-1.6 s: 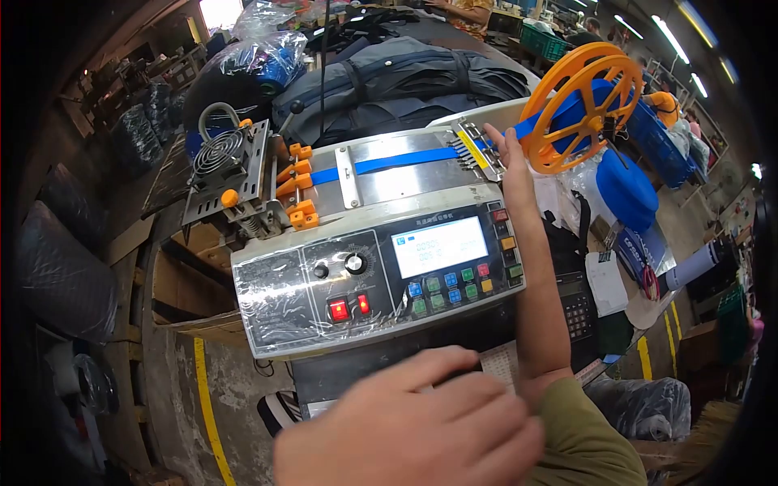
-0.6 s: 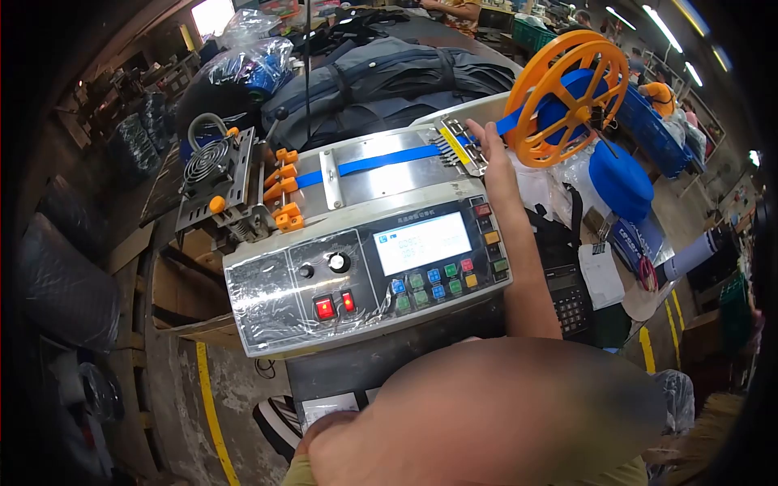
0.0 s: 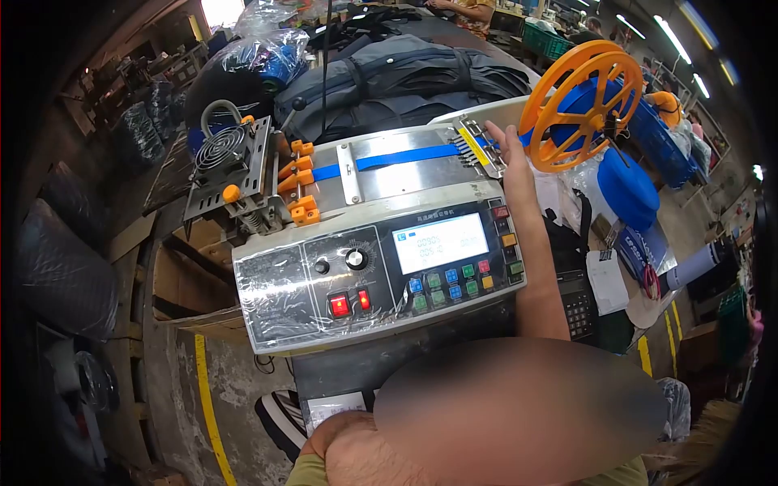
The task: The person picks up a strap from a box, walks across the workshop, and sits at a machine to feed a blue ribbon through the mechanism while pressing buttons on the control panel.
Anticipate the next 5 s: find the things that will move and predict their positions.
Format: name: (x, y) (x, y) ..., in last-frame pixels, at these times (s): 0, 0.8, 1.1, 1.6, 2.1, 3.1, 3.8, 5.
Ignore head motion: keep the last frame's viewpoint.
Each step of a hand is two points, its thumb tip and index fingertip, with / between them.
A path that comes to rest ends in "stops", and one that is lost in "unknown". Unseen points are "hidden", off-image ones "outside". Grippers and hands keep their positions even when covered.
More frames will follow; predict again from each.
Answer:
left hand: (572, 432)/(569, 430) (576, 420)/(577, 422) (576, 420)/(577, 420) (582, 417)/(581, 421) (582, 420)/(581, 422) (580, 414)/(581, 418) (577, 414)/(580, 416) (579, 419)/(580, 423)

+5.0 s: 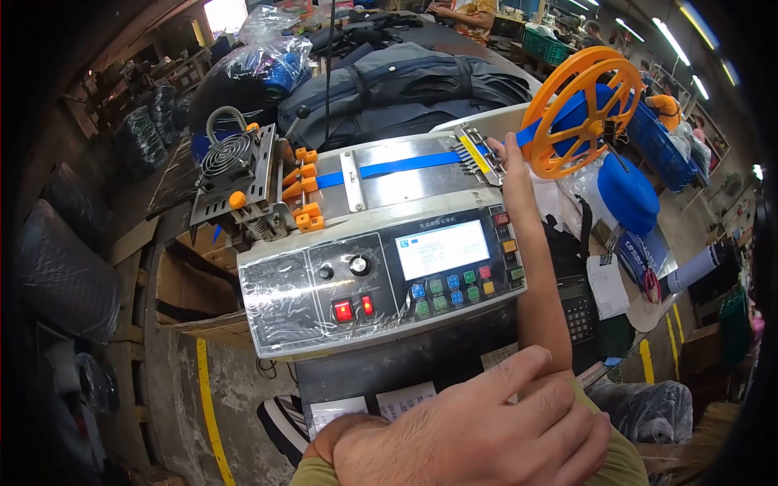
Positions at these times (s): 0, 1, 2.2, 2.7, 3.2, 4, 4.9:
left hand: (577, 418)/(579, 422) (578, 414)/(579, 418) (580, 414)/(580, 418) (581, 416)/(580, 420) (570, 423)/(578, 415) (571, 414)/(577, 414) (561, 436)/(584, 412)

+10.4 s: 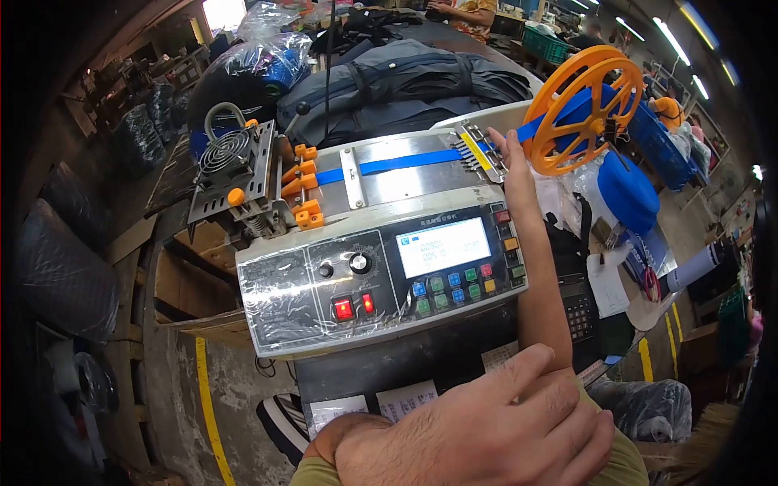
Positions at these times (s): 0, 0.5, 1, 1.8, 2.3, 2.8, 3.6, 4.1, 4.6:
left hand: (580, 415)/(583, 415) (580, 414)/(581, 418) (575, 414)/(580, 415) (576, 414)/(581, 413) (576, 414)/(581, 415) (574, 419)/(580, 417) (566, 434)/(584, 412) (581, 417)/(587, 411) (581, 416)/(586, 412)

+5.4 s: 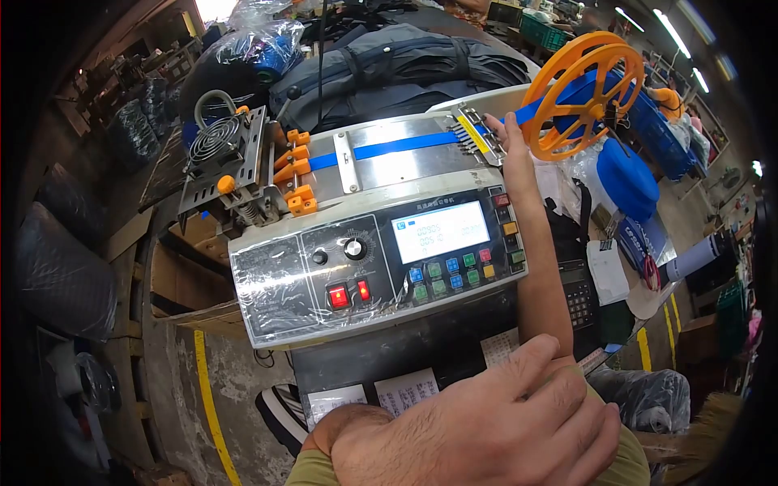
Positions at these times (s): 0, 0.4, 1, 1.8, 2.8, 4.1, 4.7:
left hand: (588, 408)/(594, 403) (584, 416)/(595, 402) (585, 410)/(591, 404) (561, 436)/(590, 404) (588, 408)/(593, 404) stops

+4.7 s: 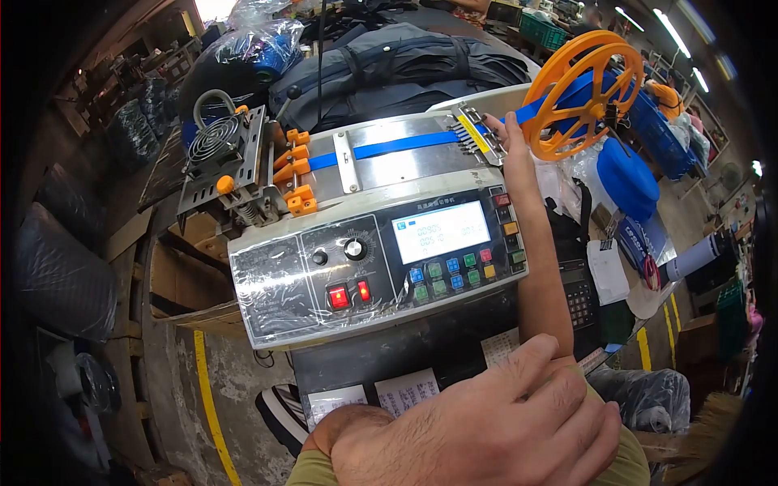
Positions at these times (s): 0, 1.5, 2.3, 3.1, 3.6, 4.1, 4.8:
left hand: (585, 413)/(591, 405) (591, 412)/(598, 406) (586, 411)/(594, 406) (564, 435)/(591, 406) (574, 427)/(593, 405) (564, 435)/(590, 406) (581, 417)/(593, 404)

